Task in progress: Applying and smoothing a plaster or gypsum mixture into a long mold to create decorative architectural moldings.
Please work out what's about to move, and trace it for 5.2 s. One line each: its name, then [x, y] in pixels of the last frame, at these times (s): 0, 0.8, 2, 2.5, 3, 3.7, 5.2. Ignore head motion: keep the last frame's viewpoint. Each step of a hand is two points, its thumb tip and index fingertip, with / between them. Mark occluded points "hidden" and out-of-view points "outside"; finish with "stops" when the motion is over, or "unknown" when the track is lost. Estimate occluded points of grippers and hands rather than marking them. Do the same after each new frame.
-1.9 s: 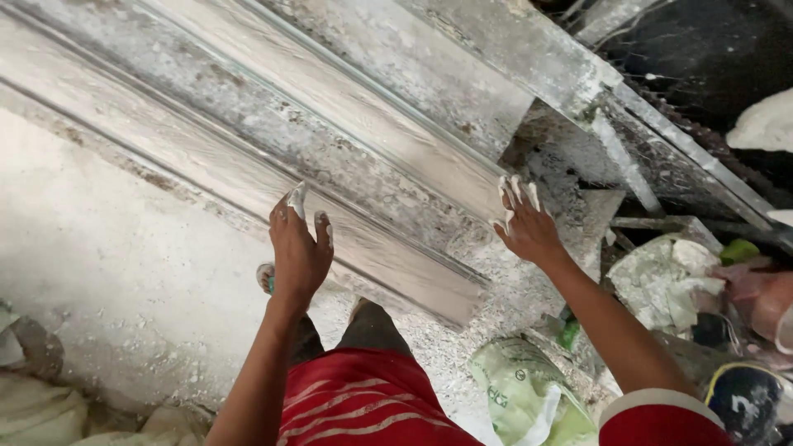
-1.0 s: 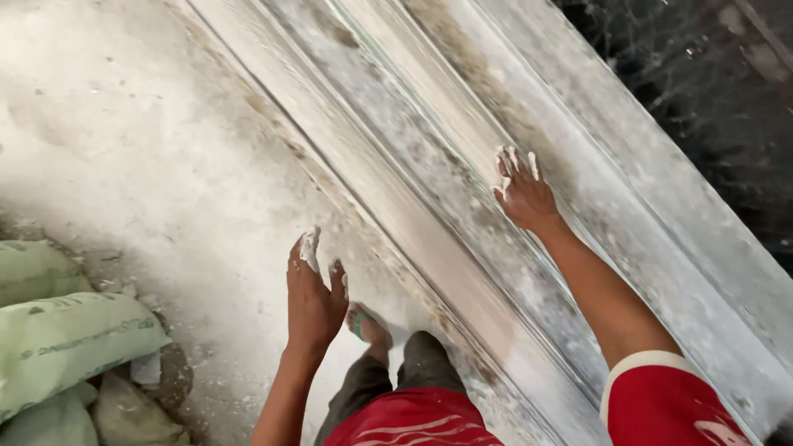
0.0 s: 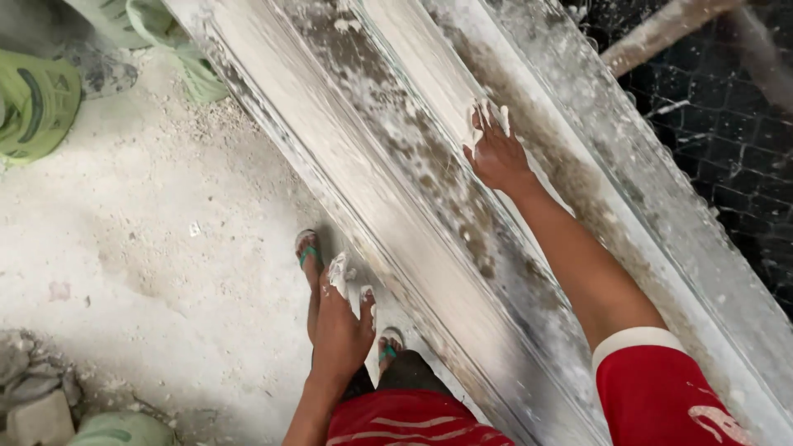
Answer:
left hand: [366, 292]/[343, 257] [198, 110]/[186, 82] [267, 108]/[271, 74] [348, 191]/[361, 158] [381, 216]/[388, 185] [520, 378]/[518, 341] [634, 345]/[670, 313]
right hand: [465, 146]/[479, 112] outside [467, 226]/[495, 224] [598, 261]/[581, 265] [497, 226]/[530, 224] [674, 415]/[685, 410] outside

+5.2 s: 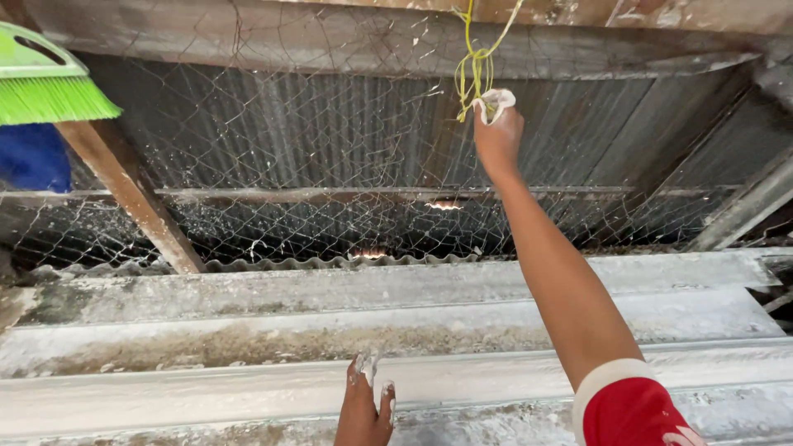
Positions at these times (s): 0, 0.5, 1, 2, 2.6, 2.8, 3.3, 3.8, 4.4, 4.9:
yellow-green string loop: [477, 74] [474, 37] [364, 247] outside [84, 406] [77, 411] [52, 424] stops
yellow-green string loop: [477, 74] [474, 37] [357, 249] outside outside outside outside outside outside outside
left hand: [388, 386]/[373, 355] [389, 390]/[376, 356] [355, 405]/[342, 379] outside outside outside outside outside outside outside
right hand: [477, 104]/[490, 99] [498, 64]/[518, 55] [389, 269]/[384, 262] outside [88, 407]/[101, 395] [88, 412]/[91, 399] outside outside outside outside

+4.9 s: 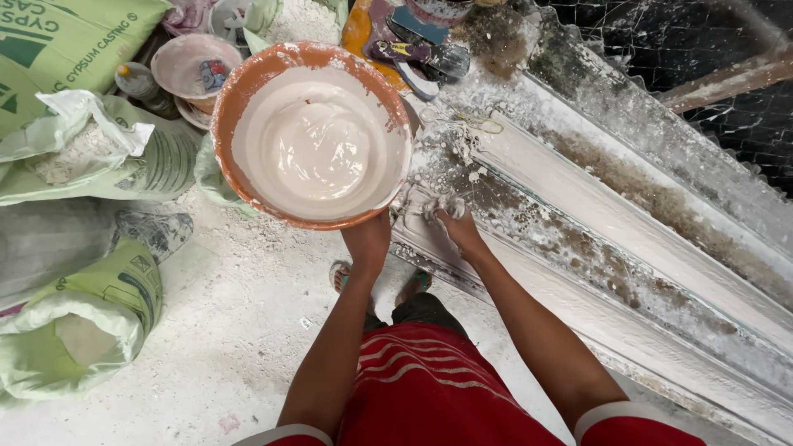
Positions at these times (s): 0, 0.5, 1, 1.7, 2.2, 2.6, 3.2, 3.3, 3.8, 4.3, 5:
yellow-green string loop: [480, 124] [480, 124] [480, 124] [480, 124] [480, 124] [480, 124] [480, 124] [480, 124] [480, 124] [451, 135] [448, 140]
yellow-green string loop: [406, 211] [411, 198] [420, 189] [433, 177] stops
left hand: [383, 205]/[375, 192] [377, 220]/[363, 203] [424, 222]/[422, 209] [481, 249]/[479, 221] [422, 214]/[421, 182] [424, 221]/[416, 212] [475, 221]/[461, 216] [464, 200]/[450, 196] [456, 132]/[447, 127] [437, 137]/[422, 128] [443, 144]/[437, 138]
right hand: [438, 208]/[449, 200] [425, 198]/[433, 192] [435, 198]/[442, 190] [532, 248]/[540, 242] [413, 187]/[427, 167] [461, 237]/[474, 233] [549, 287]/[559, 268] [540, 285]/[548, 276] [516, 173]/[518, 159] [461, 148]/[461, 132] [446, 177]/[450, 151]

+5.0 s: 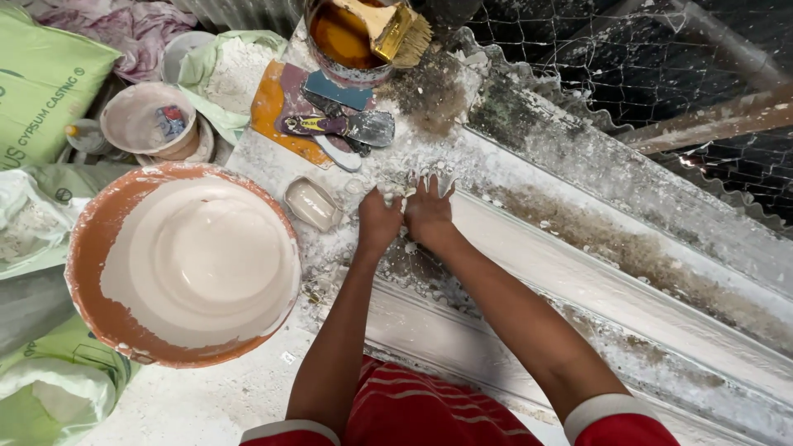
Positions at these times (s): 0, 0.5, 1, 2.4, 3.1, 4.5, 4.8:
yellow-green string loop: [403, 192] [384, 200] [388, 208] hidden hidden hidden hidden
left hand: [398, 196]/[393, 188] [379, 205]/[370, 197] [372, 211]/[356, 201] [426, 230]/[419, 211] [439, 230]/[429, 213] [421, 180]/[408, 164] [387, 206]/[379, 192]
right hand: [406, 225]/[413, 194] [396, 220]/[400, 207] [440, 211]/[448, 201] [447, 208]/[463, 201] [470, 215]/[476, 198] [496, 223]/[508, 188] [401, 170]/[423, 142]

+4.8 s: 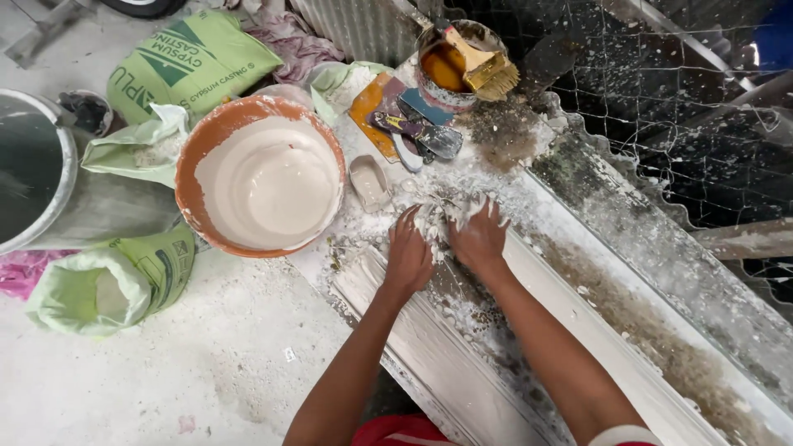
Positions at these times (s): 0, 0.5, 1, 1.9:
left hand: [427, 243]/[424, 230] [410, 271]/[414, 244] [408, 293]/[408, 263] [387, 312]/[377, 281]
right hand: [449, 222]/[474, 207] [511, 285]/[544, 266] [521, 313]/[525, 274] [509, 164]/[486, 165]

